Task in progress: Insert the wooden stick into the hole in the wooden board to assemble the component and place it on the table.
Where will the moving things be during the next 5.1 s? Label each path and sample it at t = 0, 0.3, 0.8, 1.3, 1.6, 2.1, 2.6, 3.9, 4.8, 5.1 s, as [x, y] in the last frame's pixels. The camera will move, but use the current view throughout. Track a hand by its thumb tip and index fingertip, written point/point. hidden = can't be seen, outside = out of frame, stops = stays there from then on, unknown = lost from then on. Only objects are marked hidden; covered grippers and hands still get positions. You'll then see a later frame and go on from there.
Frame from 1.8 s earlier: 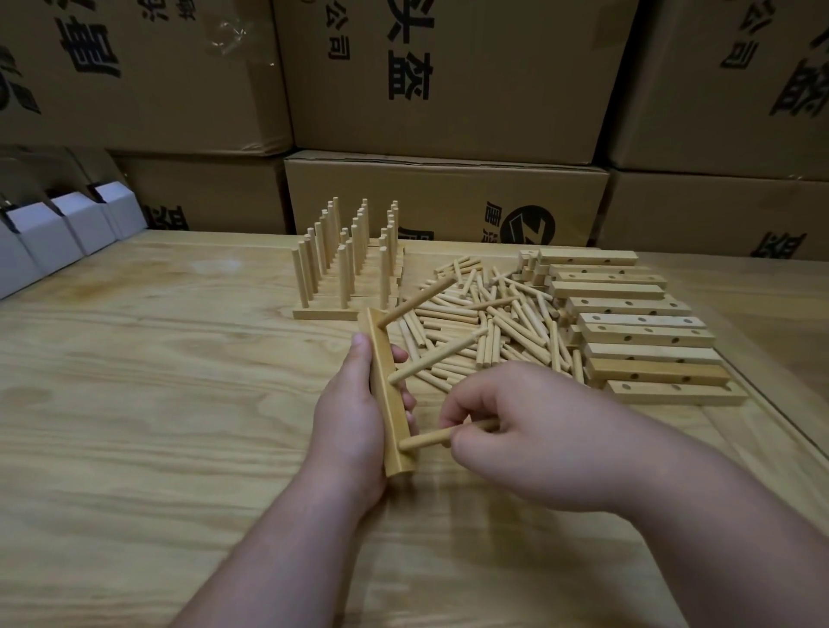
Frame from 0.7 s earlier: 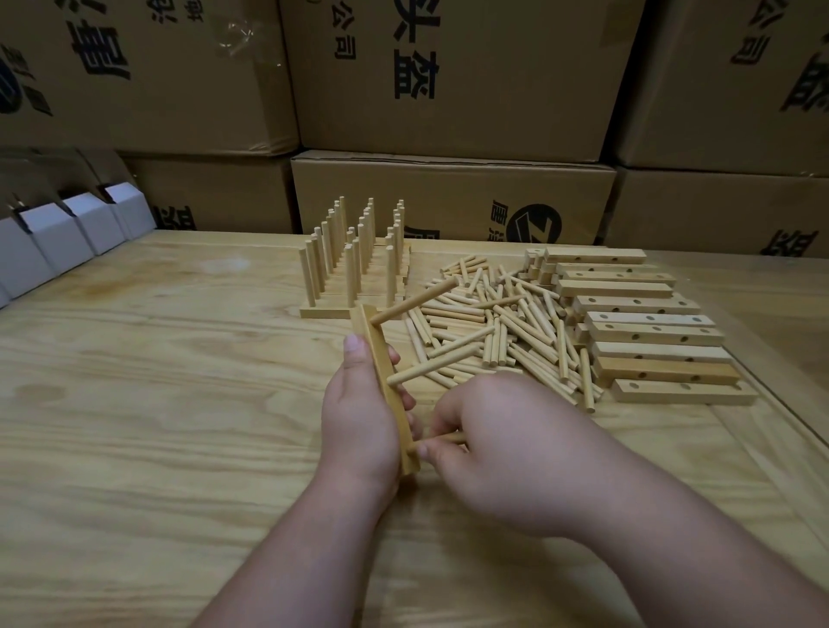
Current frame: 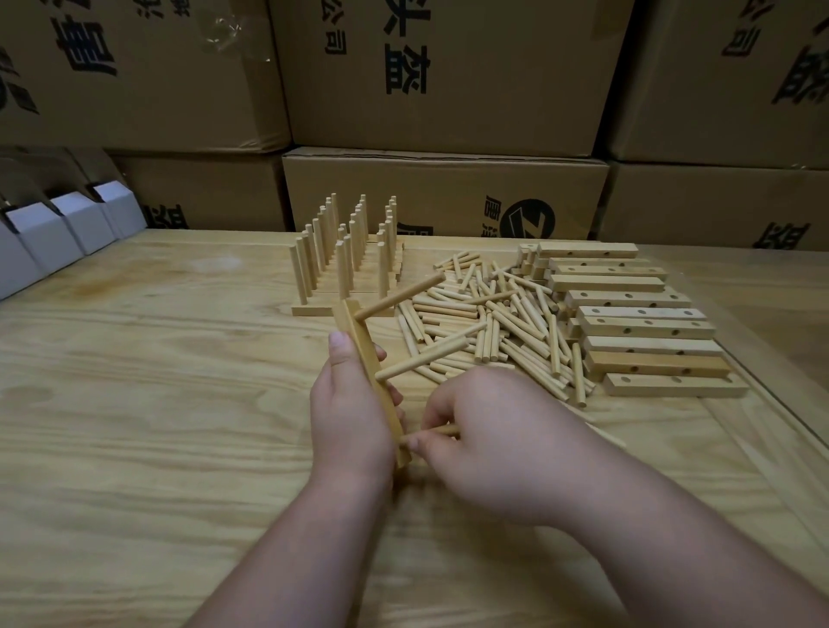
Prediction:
honey-colored wooden board with pegs: [373, 383] [388, 377] [393, 381] [383, 380] [370, 379] [366, 366] [342, 314] stops
thin wooden stick: [449, 431] [458, 422] [460, 428] [453, 426] [451, 394] [450, 353] [389, 276] [384, 283] stops
left hand: [325, 330]/[384, 356] [377, 326]/[413, 345] [381, 330]/[412, 352] [363, 330]/[400, 351] [341, 335]/[382, 347] [328, 333]/[372, 333] [385, 326]/[429, 329] [396, 330]/[434, 329] [434, 362]/[468, 372] [433, 362]/[467, 373]
right hand: [404, 433]/[430, 448] [414, 430]/[419, 439] [418, 440]/[424, 455] [413, 437]/[424, 456] [468, 315]/[471, 364] [414, 412]/[418, 415] [387, 308]/[391, 300] [396, 299]/[402, 296] [682, 343]/[642, 348] [649, 370]/[616, 374]

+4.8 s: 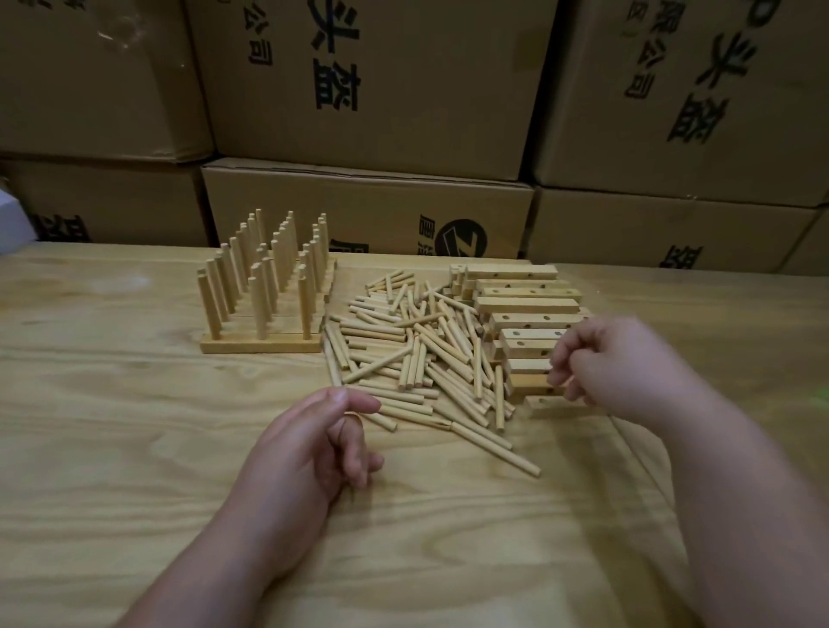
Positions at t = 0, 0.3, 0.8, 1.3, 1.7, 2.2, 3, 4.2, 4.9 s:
pale wooden board with three holes: [560, 405] [560, 405] [545, 406] [533, 416] [533, 428] [564, 433] [327, 395] [347, 454] [381, 485]
thin wooden stick: [496, 448] [496, 448] [496, 448] [496, 448] [496, 448] [496, 448] [438, 470] [414, 371] [431, 387]
left hand: [342, 398]/[379, 408] [341, 399]/[377, 409] [345, 401]/[379, 411] [345, 401]/[379, 409] [350, 402]/[376, 410] [431, 485]/[441, 470] [313, 376]/[354, 372] [338, 383]/[379, 395] [368, 397]/[388, 422]
right hand: [588, 366]/[552, 372] [560, 393]/[532, 396] [560, 413]/[540, 404] [576, 428]/[527, 427] [538, 426]/[533, 412] [507, 401]/[524, 400] [423, 450]/[436, 437] [404, 377]/[410, 383] [392, 395]/[406, 397]

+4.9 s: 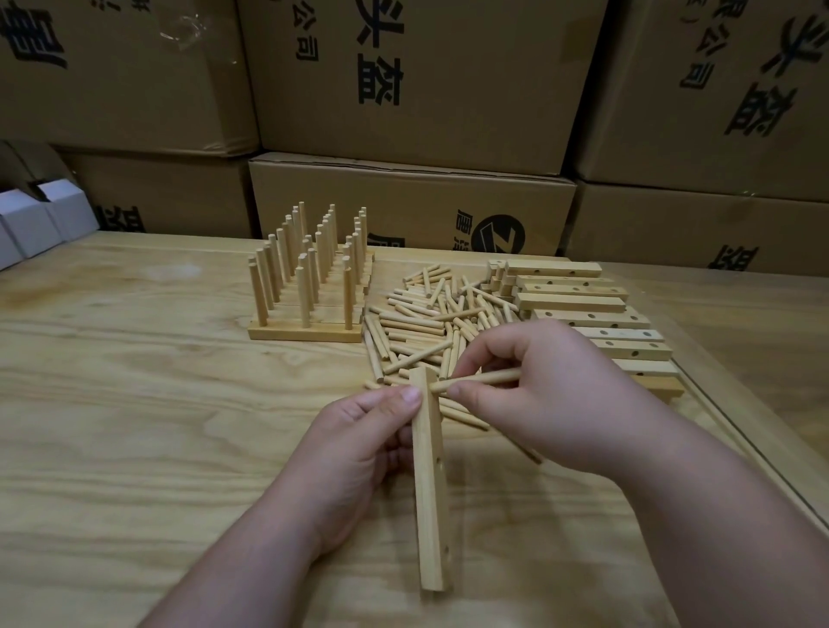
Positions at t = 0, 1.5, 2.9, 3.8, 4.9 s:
pale wooden board with three holes: [430, 474] [391, 494] [398, 489] [398, 488] [403, 496]
thin wooden stick: [483, 379] [419, 405] [444, 407] [416, 408] [429, 413]
left hand: [418, 387]/[432, 414] [399, 378]/[422, 433] [393, 373]/[428, 445] [386, 367]/[427, 451] [399, 370]/[428, 451]
right hand: [442, 386]/[455, 389] [409, 407]/[452, 465] [451, 393]/[469, 428] [422, 394]/[458, 444] [430, 397]/[468, 441]

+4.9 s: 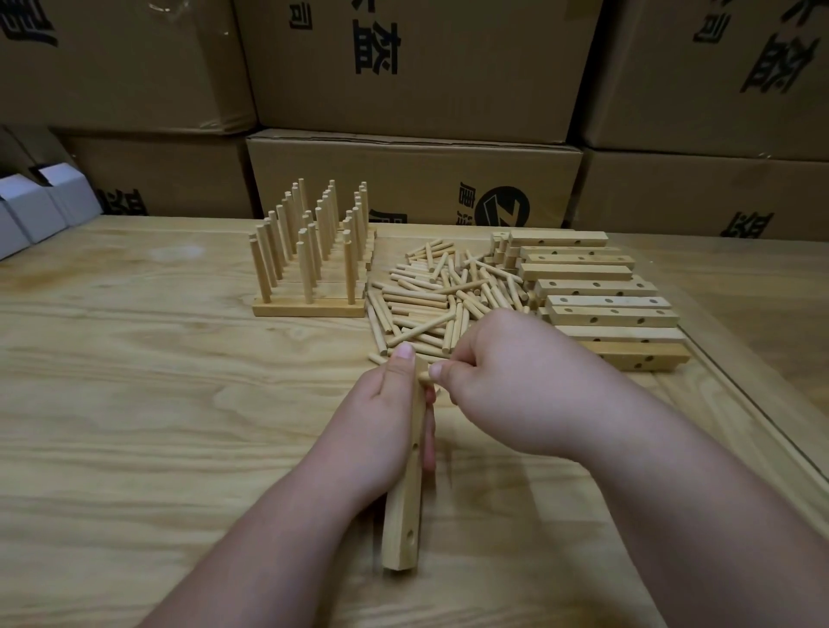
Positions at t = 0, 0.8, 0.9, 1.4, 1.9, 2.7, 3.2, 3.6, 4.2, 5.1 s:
pale wooden board with three holes: [407, 460] [372, 400] [366, 398] [371, 402] [378, 396] [384, 406] [392, 409] [400, 415] stops
thin wooden stick: [429, 377] [379, 294] [373, 291] [413, 305] [422, 303] [426, 313] [434, 318] [454, 333] stops
thin wooden stick: hidden [510, 399] [510, 399] [472, 389] [425, 377] [433, 390] [438, 393] [414, 408] [405, 405] [409, 404]
left hand: [401, 338]/[431, 417] [349, 320]/[405, 350] [345, 318]/[401, 347] [359, 329]/[408, 349] [356, 321]/[415, 335] [352, 328]/[402, 389] [361, 332]/[408, 390] [374, 335]/[418, 398] [367, 335]/[412, 394] [369, 333]/[412, 387]
right hand: [432, 364]/[470, 406] [494, 328]/[507, 350] [496, 365]/[520, 380] [509, 378]/[519, 392] [431, 377]/[438, 387] [390, 392]/[410, 413] [398, 391]/[431, 430] [409, 397]/[452, 444] [404, 392]/[435, 434] [406, 392]/[440, 435]

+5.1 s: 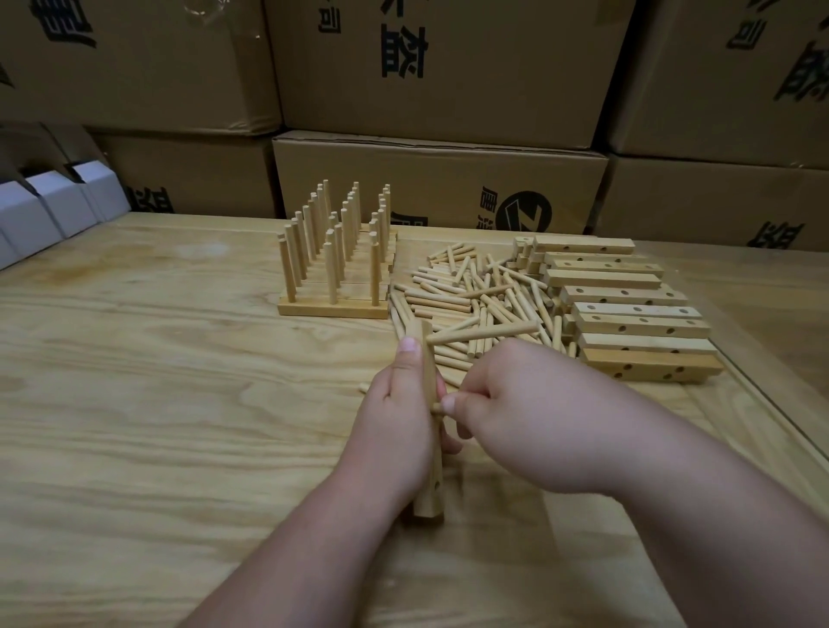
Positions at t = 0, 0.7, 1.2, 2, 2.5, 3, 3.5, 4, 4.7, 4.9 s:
pale wooden board with three holes: [429, 416] [429, 417] [427, 416] [428, 420] [428, 417] [424, 416] [419, 418] [420, 418] [389, 361] [390, 337]
thin wooden stick: [482, 333] [487, 336] [476, 330] [480, 332] [470, 324] [471, 329] [469, 331] [468, 328] [364, 287] [342, 284]
thin wooden stick: [440, 408] [441, 411] [437, 409] [444, 409] [439, 407] [438, 408] [438, 409] [432, 409] [408, 302] [395, 282]
thin wooden stick: [472, 406] [472, 406] [472, 406] [472, 406] [472, 406] [472, 406] [472, 406] [472, 406] [472, 406] [452, 400]
left hand: [400, 335]/[440, 391] [406, 336]/[443, 399] [399, 337]/[438, 398] [398, 333]/[445, 402] [397, 335]/[441, 398] [396, 332]/[444, 400] [392, 335]/[439, 401] [388, 334]/[438, 404] [360, 337]/[387, 336] [389, 334]/[385, 325]
right hand: [438, 396]/[472, 441] [440, 396]/[467, 442] [437, 392]/[463, 437] [446, 407]/[483, 437] [440, 403]/[504, 444] [440, 398]/[483, 443] [437, 397]/[455, 434] [432, 398]/[459, 443] [473, 349]/[479, 371] [441, 411]/[456, 406]

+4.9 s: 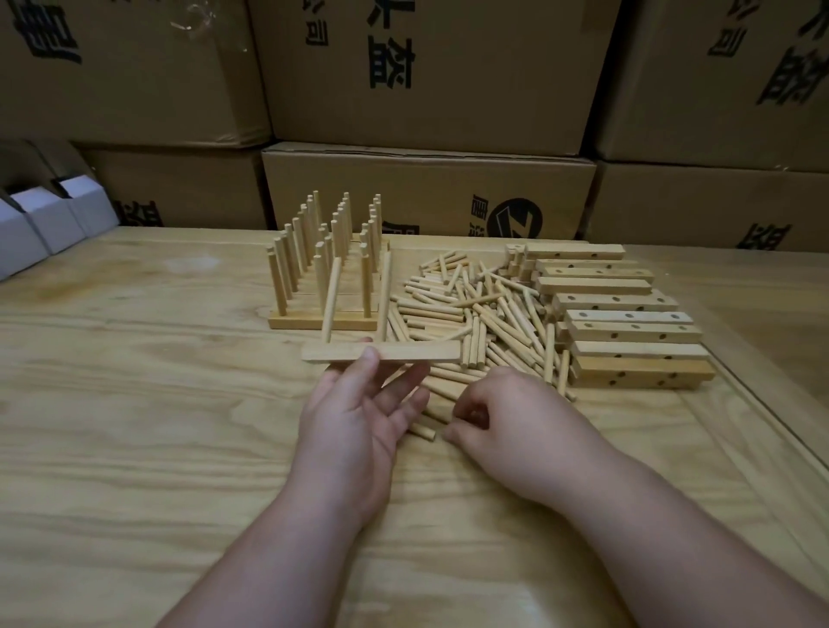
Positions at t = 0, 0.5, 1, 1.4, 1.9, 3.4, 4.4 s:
pale wooden board with three holes: [381, 351] [371, 392] [378, 389] [371, 388] [379, 392] [380, 383] [379, 378]
thin wooden stick: [332, 299] [390, 303] [397, 293] [398, 292] [435, 311] [426, 302] [412, 292]
thin wooden stick: [385, 295] [416, 345] [419, 345] [422, 353] [445, 378] [439, 368] [435, 349]
thin wooden stick: [443, 418] [479, 367] [445, 425] [443, 443] [447, 449] [415, 444] [437, 426]
left hand: [380, 349]/[376, 339] [355, 357]/[390, 340] [357, 350]/[403, 335] [357, 334]/[398, 369] [367, 340]/[416, 374] [361, 333]/[405, 357] [359, 338]/[404, 354]
right hand: [435, 424]/[450, 419] [481, 369]/[477, 371] [412, 430]/[423, 436] [397, 449]/[417, 458] [401, 460]/[400, 471] [411, 441]/[415, 473] [424, 385]/[436, 410]

